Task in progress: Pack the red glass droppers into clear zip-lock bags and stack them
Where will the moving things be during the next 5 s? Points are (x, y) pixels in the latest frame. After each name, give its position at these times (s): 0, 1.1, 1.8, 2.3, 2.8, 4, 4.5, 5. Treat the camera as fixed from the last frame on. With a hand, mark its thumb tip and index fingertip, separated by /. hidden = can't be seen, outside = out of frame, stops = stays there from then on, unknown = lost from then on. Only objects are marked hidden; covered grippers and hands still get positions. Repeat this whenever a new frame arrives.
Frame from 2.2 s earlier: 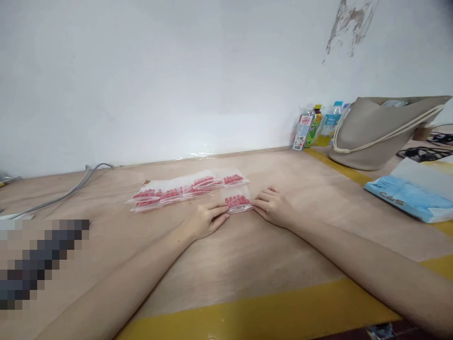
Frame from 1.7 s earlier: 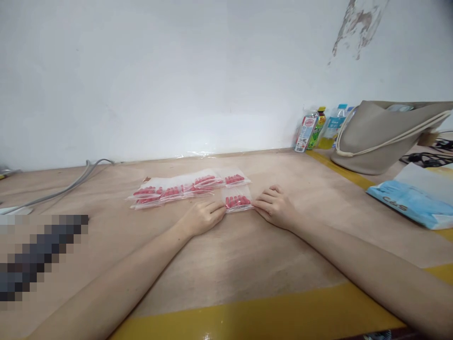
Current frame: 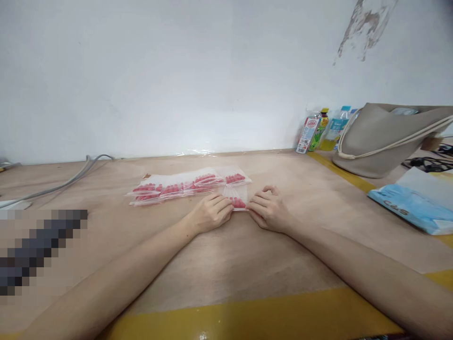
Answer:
zip-lock bag of red droppers: (237, 199) hidden (277, 180) stops
zip-lock bag of red droppers: (234, 176) (235, 175) (234, 197) (234, 199) (236, 193) (234, 196) (234, 196) (263, 172)
left hand: (233, 209)/(233, 211) (237, 196)/(236, 179) (231, 220)/(234, 204) (228, 212)/(234, 207) (243, 206)/(245, 205) (222, 207)/(222, 211) (224, 206)/(218, 211) (209, 189)/(207, 176)

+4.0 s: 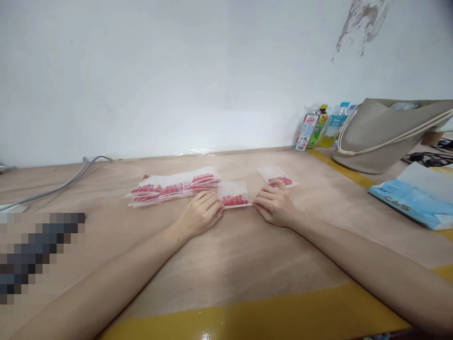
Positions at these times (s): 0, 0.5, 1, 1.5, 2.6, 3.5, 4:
zip-lock bag of red droppers: (234, 195) (234, 195) (262, 171) (273, 175) stops
zip-lock bag of red droppers: (202, 175) (202, 175) (202, 175) (206, 176) (232, 190) (235, 186) (232, 191)
left hand: (222, 207)/(222, 210) (224, 205)/(218, 210) (208, 188)/(207, 175) (209, 183)/(213, 184) (225, 199)/(225, 203) (242, 197)/(242, 200) (223, 200)/(220, 203)
right hand: (256, 202)/(254, 205) (254, 204)/(252, 202) (279, 179)/(272, 177) (282, 179)/(282, 175) (252, 195)/(251, 198) stops

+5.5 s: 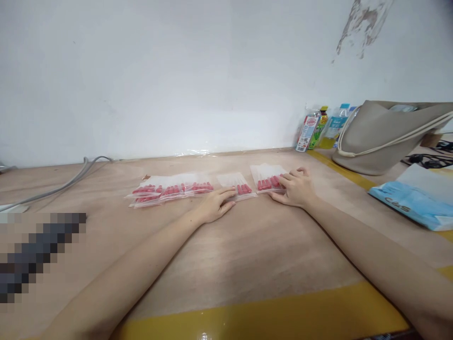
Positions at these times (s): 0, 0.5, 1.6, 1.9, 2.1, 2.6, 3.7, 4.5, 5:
left hand: (234, 203)/(239, 194) (225, 202)/(229, 195) (239, 197)/(239, 199) (240, 197)/(237, 202) (236, 197)/(234, 199) (238, 197)/(238, 198) (240, 196)/(238, 199) (224, 199)/(223, 201) (225, 198)/(224, 202)
right hand: (272, 191)/(280, 184) (250, 196)/(248, 196) (245, 195)/(245, 197) (245, 196)/(245, 199) (247, 195)/(247, 197) (245, 195)/(246, 197) (244, 194)/(246, 196) (249, 192)/(250, 194) (237, 197)/(236, 196)

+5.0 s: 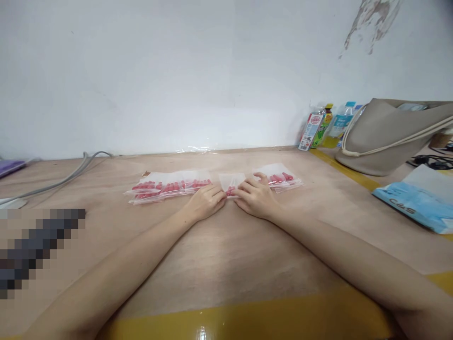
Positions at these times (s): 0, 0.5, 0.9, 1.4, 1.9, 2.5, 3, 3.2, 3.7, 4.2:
zip-lock bag of red droppers: (233, 186) (232, 184) (235, 187) (233, 189) (260, 176) (268, 175) (273, 177) stops
zip-lock bag of red droppers: (200, 180) (200, 180) (200, 180) (200, 180) (201, 182) (222, 186) (222, 185) stops
left hand: (226, 197)/(224, 200) (227, 197)/(226, 201) (225, 199)/(224, 201) (224, 200)/(223, 200) (210, 192)/(208, 184) (227, 202)/(228, 185) (217, 197)/(222, 192) (217, 198)/(222, 191) (217, 196)/(223, 194) (231, 197)/(233, 194)
right hand: (238, 195)/(236, 194) (233, 194)/(235, 198) (249, 192)/(252, 196) (246, 197)/(246, 194) (272, 179)/(270, 181) (259, 196)/(259, 188) (234, 198)/(235, 194) (233, 197)/(235, 195) (238, 195)/(238, 195) (239, 190)/(239, 193)

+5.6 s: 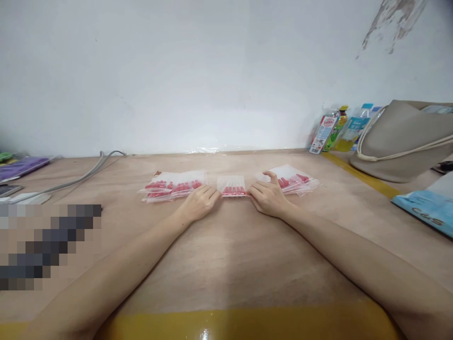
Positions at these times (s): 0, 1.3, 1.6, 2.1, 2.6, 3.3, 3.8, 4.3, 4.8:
zip-lock bag of red droppers: (233, 187) (282, 178) stops
zip-lock bag of red droppers: (190, 181) (195, 179) (222, 183) (230, 186) (231, 187) (231, 183) (231, 184) (230, 188) (230, 189)
left hand: (219, 195)/(218, 199) (198, 187)/(202, 177) (229, 194)/(232, 182) (228, 201)/(232, 193) (229, 201)/(232, 202) (240, 196)/(240, 198) (239, 196)/(238, 198) (222, 198)/(220, 200) (219, 199)/(213, 201)
right hand: (249, 192)/(251, 195) (290, 191)/(293, 180) (260, 198)/(259, 192) (248, 193)/(248, 194) stops

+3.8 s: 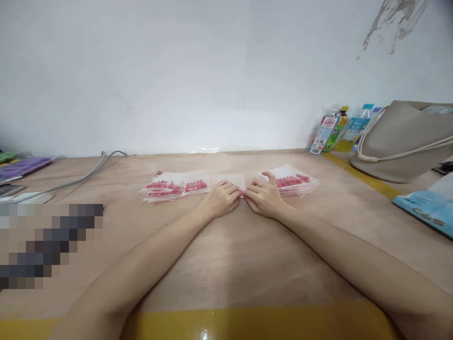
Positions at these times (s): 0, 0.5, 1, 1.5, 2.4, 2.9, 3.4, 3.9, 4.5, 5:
zip-lock bag of red droppers: (231, 184) (230, 188) (230, 188) (235, 185) (266, 182) (272, 180) stops
zip-lock bag of red droppers: (195, 182) (195, 182) (195, 182) (195, 181) (224, 187) (225, 186) (229, 185) stops
left hand: (239, 196)/(239, 197) (222, 198)/(220, 200) (220, 198)/(213, 201) (219, 199)/(216, 181) (227, 201)/(230, 187) (228, 196)/(230, 186) (220, 195)/(220, 197) (221, 194)/(220, 195) (236, 195)/(234, 198) (235, 193)/(233, 195)
right hand: (246, 194)/(246, 196) (247, 193)/(248, 197) (248, 193)/(249, 196) (253, 185)/(251, 190) (266, 195)/(269, 187) (240, 191)/(243, 195) (247, 191)/(248, 194) (247, 191)/(249, 194) (241, 193)/(242, 195) (241, 192)/(243, 195)

